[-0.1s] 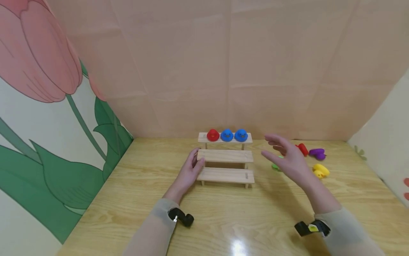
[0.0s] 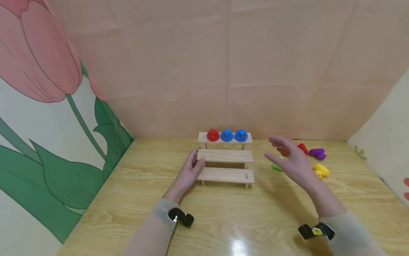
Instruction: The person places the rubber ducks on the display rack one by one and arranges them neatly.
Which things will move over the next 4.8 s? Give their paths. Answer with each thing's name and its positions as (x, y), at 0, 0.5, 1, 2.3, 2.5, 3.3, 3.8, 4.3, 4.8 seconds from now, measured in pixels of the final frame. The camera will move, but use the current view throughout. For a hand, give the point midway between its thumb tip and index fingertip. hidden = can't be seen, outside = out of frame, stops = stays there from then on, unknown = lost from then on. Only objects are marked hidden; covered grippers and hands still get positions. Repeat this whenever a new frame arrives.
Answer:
right hand: (275, 146) (296, 154) (312, 153) (324, 164) (325, 165) (323, 167) stops

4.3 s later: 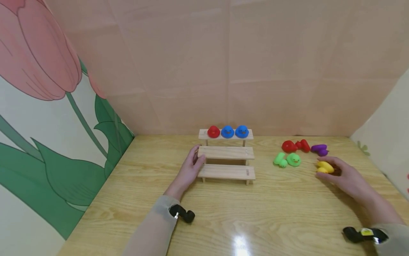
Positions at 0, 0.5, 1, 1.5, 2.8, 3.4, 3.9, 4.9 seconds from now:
yellow rubber duck: (325, 167) (326, 167) (326, 165) (327, 164) (311, 157) (302, 156) (293, 157) (262, 153)
right hand: (325, 166) (326, 165) (327, 163) (329, 164) (319, 153) (309, 153) (299, 152) (266, 150)

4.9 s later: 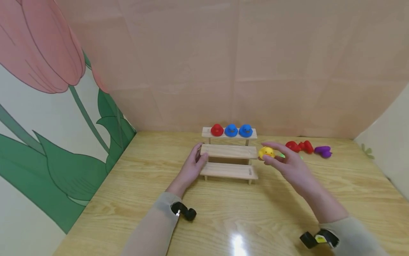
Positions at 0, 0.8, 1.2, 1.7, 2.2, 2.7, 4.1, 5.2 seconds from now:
yellow rubber duck: (267, 153) (241, 152) (229, 150) (220, 149) (215, 149) stops
right hand: (271, 150) (245, 151) (234, 150) (224, 149) (219, 148) (219, 148) (222, 149) (241, 148)

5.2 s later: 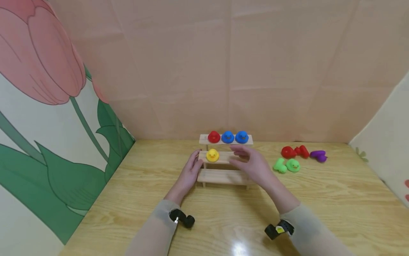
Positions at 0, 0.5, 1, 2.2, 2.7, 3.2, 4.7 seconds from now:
right hand: (237, 154) (263, 151) (279, 151) (285, 160) (284, 163) stops

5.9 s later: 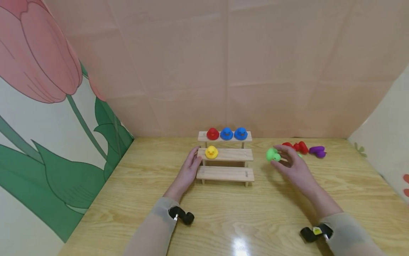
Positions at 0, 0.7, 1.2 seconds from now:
green rubber duck: (273, 155) (267, 152) (258, 152)
right hand: (281, 154) (278, 154) (267, 153)

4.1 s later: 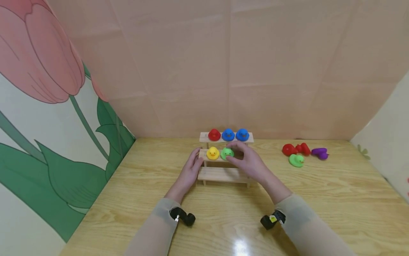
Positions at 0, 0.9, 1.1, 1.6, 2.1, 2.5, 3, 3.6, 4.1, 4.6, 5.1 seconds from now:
right hand: (234, 153) (244, 152) (249, 152) (259, 151) (274, 144) (287, 141) (300, 139) (304, 146) (303, 151) (302, 153) (298, 158)

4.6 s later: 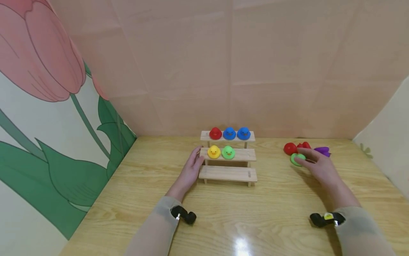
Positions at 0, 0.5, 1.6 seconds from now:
right hand: (304, 152) (300, 157) (297, 158)

